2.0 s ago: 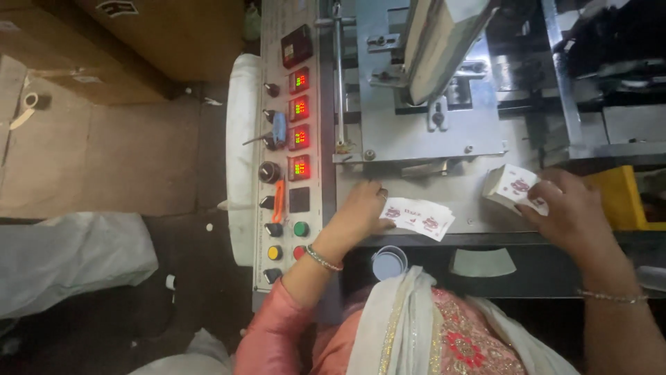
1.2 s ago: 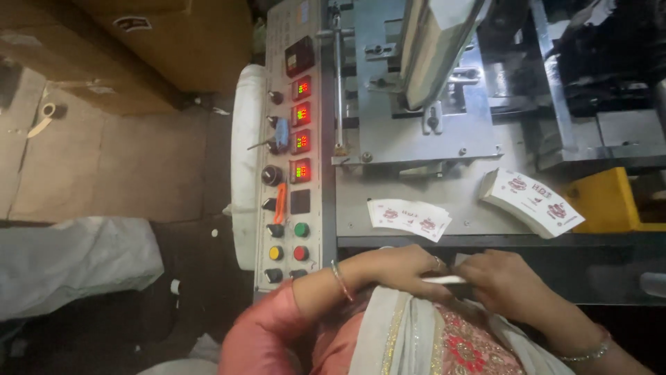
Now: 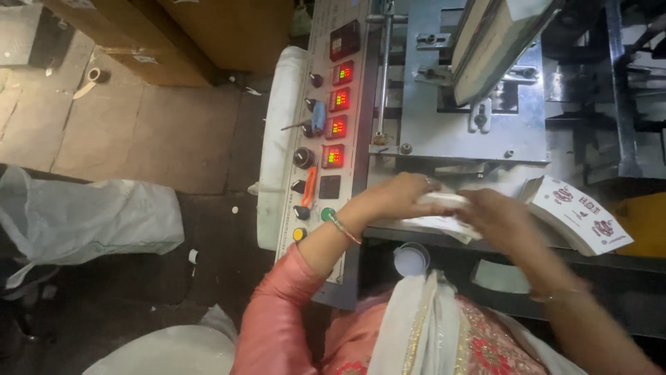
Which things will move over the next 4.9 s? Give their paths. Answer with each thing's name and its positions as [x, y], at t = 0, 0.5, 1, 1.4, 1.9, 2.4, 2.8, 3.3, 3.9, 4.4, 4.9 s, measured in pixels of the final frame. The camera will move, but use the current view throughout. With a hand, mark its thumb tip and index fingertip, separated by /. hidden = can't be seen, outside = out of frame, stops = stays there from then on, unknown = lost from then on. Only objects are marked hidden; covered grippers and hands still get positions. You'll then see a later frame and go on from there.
small stack of printed paper cup blanks: [442, 225] [442, 225] [442, 225] [442, 225] [442, 225] [442, 225] [461, 202] [462, 195] [446, 172] stops
thin bundle of printed cup blanks: hidden [550, 201] [469, 235] [457, 259] [463, 241] [463, 210] hidden hidden hidden hidden hidden
thin bundle of printed cup blanks: hidden hidden hidden hidden hidden hidden hidden [587, 179] [473, 234] [478, 227] [452, 199]
left hand: [446, 218]/[439, 200] [419, 207]/[411, 187] [467, 246]/[469, 242] [457, 273]/[451, 264] [461, 262]/[461, 241] [451, 218]/[440, 218] [432, 218]/[435, 180] [442, 193]/[444, 182] [464, 248]/[471, 243] [482, 248]/[489, 219] [452, 219]/[460, 203]
right hand: [460, 213]/[463, 201] [547, 224]/[558, 204] [498, 268]/[500, 252] [480, 271]/[466, 250] [465, 248]/[474, 232] [469, 225]/[478, 200] [470, 198]/[471, 190] [566, 204]/[582, 189] [488, 248]/[488, 229] [483, 244]/[478, 217] [455, 202]/[475, 197]

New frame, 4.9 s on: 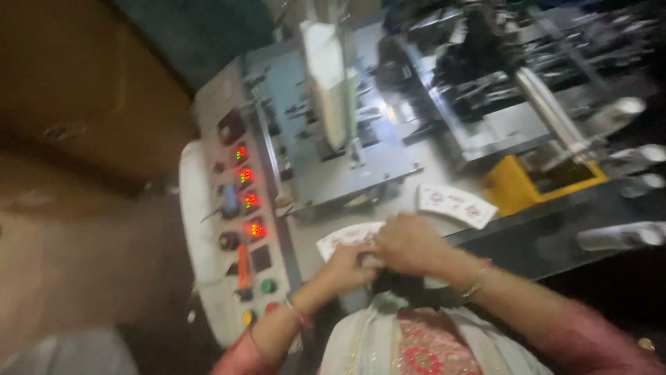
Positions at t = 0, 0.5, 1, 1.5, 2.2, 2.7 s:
small stack of printed paper cup blanks: [352, 239] [369, 263] [375, 261] [378, 247] [335, 183] [358, 210]
left hand: [377, 273]/[379, 257] [360, 280]/[352, 249] [357, 271]/[360, 252] [358, 269]/[360, 243] [374, 235]/[375, 200] [349, 196]/[327, 160]
right hand: [371, 259]/[385, 248] [376, 276]/[372, 239] [399, 266]/[372, 244] [392, 285]/[378, 219] [395, 249]/[381, 226] [379, 222]/[374, 213]

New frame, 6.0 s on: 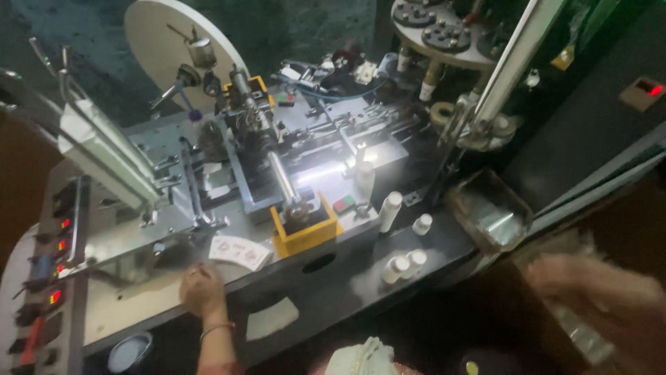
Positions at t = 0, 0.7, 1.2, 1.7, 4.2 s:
long stack of nested paper cups: [526, 47] outside [499, 123] [467, 223] [504, 266]
right hand: [562, 298]/[542, 284] outside unknown

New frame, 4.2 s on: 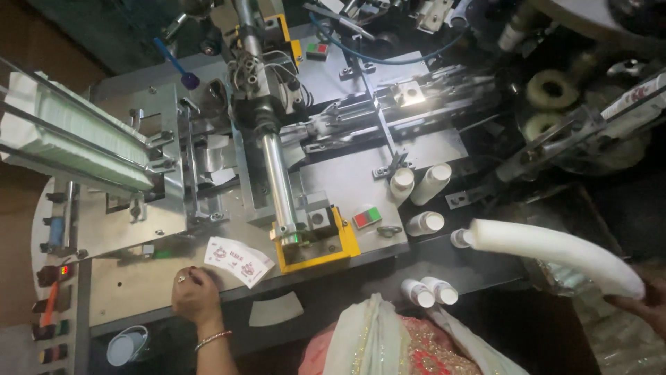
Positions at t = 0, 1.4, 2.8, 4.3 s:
long stack of nested paper cups: [560, 248] [499, 213] [533, 218] hidden
left hand: [192, 268]/[192, 270] [194, 269]/[193, 269] [248, 205]/[246, 210] [231, 280]/[251, 275]
right hand: [623, 295]/[629, 273] [474, 224]/[487, 205] [554, 280]/[557, 272] [255, 286]/[255, 279]

